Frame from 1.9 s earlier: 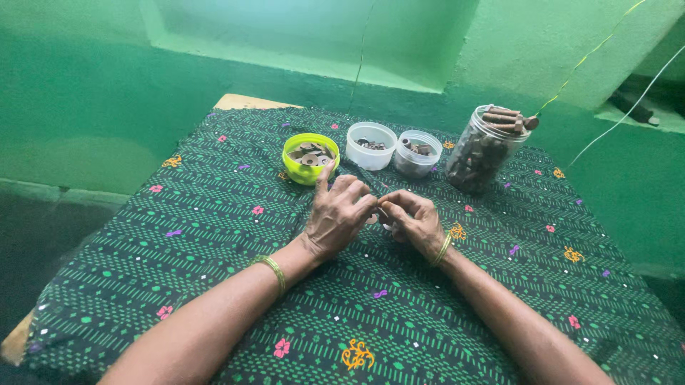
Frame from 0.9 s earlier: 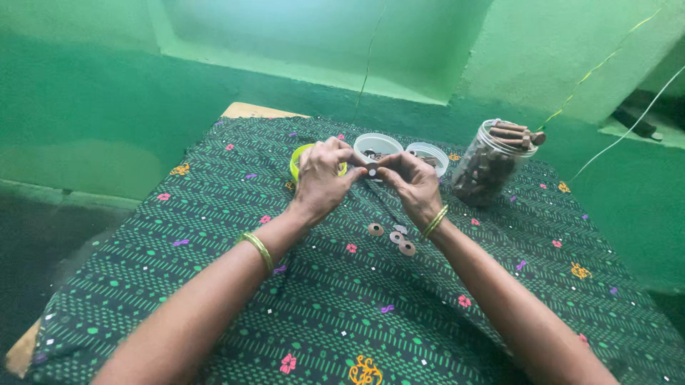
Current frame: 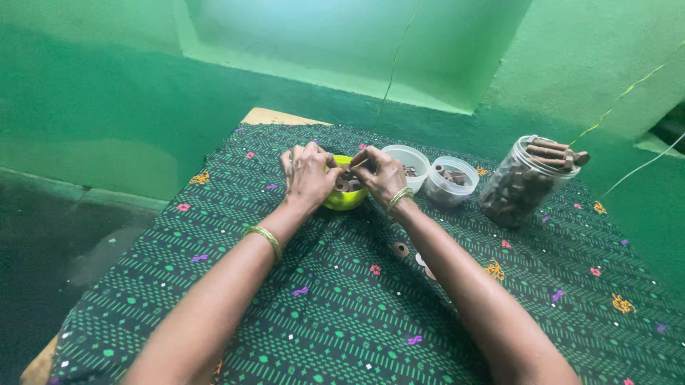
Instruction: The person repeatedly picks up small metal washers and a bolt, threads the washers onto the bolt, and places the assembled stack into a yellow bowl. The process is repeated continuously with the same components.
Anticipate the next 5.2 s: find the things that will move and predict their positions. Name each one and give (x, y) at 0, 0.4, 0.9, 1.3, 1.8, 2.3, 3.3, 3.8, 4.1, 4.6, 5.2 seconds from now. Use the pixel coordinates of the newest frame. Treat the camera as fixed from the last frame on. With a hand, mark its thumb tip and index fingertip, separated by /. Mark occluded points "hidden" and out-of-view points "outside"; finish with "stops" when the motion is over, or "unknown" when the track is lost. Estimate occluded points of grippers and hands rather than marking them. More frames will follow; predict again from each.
grey metal washer: (429, 247) (429, 247) (429, 247) (429, 247) (431, 247) (431, 244) (363, 174) hidden hidden hidden hidden
left hand: (341, 171)/(334, 166) (340, 174)/(335, 169) (393, 217)/(388, 209) (408, 248)/(404, 240) (422, 244)/(421, 239) (424, 245)/(421, 240) (356, 175)/(350, 169) (354, 178)/(351, 174) (376, 196)/(373, 191) (401, 239)/(395, 232) (407, 252)/(398, 241)
right hand: (354, 168)/(355, 162) (362, 171)/(360, 163) (405, 207)/(406, 198) (437, 238)/(433, 231) (438, 252)/(437, 239) (438, 251)/(439, 244) (366, 176)/(369, 171) (371, 181)/(372, 175) (391, 202)/(392, 197) (417, 243)/(418, 240) (423, 250)/(421, 243)

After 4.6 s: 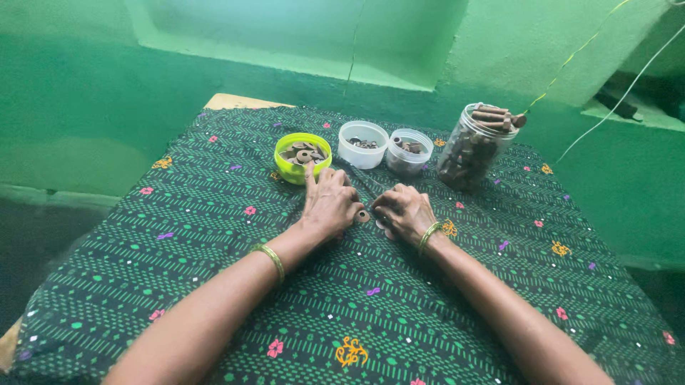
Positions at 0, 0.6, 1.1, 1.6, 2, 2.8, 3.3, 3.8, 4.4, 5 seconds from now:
rusty metal washer: (362, 216) (367, 215) (371, 213) (375, 211) (383, 207) (348, 154) (300, 142) hidden hidden hidden
left hand: (362, 209)/(356, 203) (368, 221)/(359, 211) (365, 222)/(363, 204) (369, 220)/(372, 201) (379, 218)/(380, 196) (342, 156)/(345, 146) (294, 141)/(298, 135) (298, 145)/(302, 141) (382, 225)/(379, 216) (378, 225)/(377, 216)
right hand: (377, 211)/(378, 209) (382, 217)/(381, 211) (380, 213)/(381, 209) (383, 211)/(384, 209) (389, 205)/(385, 207) (354, 157)/(359, 154) (303, 148)/(313, 147) (327, 159)/(329, 157) (406, 213)/(405, 208) (391, 238)/(394, 224)

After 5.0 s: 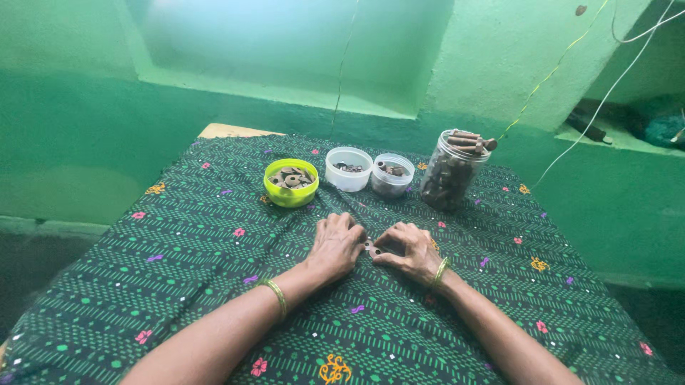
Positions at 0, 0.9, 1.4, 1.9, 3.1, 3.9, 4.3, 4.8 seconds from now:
large brown metal washer: (376, 252) (396, 242) (396, 242) (389, 242) (382, 247) (383, 247) hidden hidden
silver metal washer: (368, 245) (366, 254) (367, 254) (363, 251) (354, 246) hidden hidden hidden
right hand: (375, 260)/(378, 246) (408, 236)/(406, 230) (395, 247)/(398, 236) (394, 247)/(391, 235) (384, 250)/(384, 241) (382, 251)/(381, 242) (384, 252)/(387, 244) (385, 255)/(389, 244)

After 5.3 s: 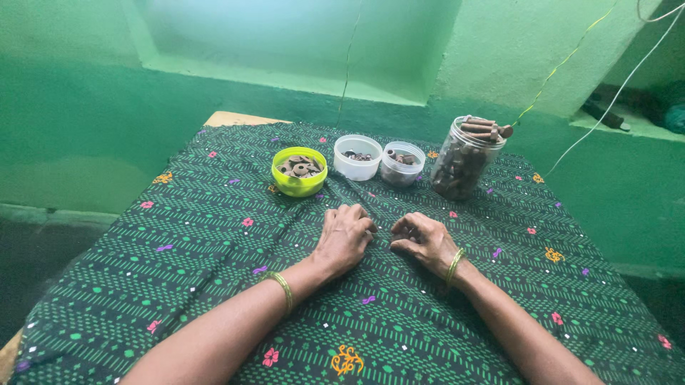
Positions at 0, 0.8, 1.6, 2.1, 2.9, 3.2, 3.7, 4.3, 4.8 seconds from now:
large brown metal washer: hidden (378, 224) (317, 167) (287, 161) hidden hidden hidden hidden hidden
silver metal washer: hidden (364, 236) (364, 236) (364, 236) (359, 235) (362, 235) (361, 234) (354, 209) (312, 153)
left hand: (370, 238)/(373, 234) (375, 226)/(374, 221) (313, 164)/(315, 161) (286, 158)/(285, 153) (355, 233)/(347, 224) (360, 240)/(357, 231) (360, 239)/(358, 226) (350, 208)/(349, 203) (307, 151)/(309, 148)
right hand: (394, 246)/(397, 231) (383, 225)/(380, 217) (320, 165)/(321, 158) (293, 161)/(296, 156) (366, 223)/(364, 216) (368, 241)/(367, 226) (369, 242)/(370, 231) (360, 211)/(360, 205) (318, 156)/(322, 150)

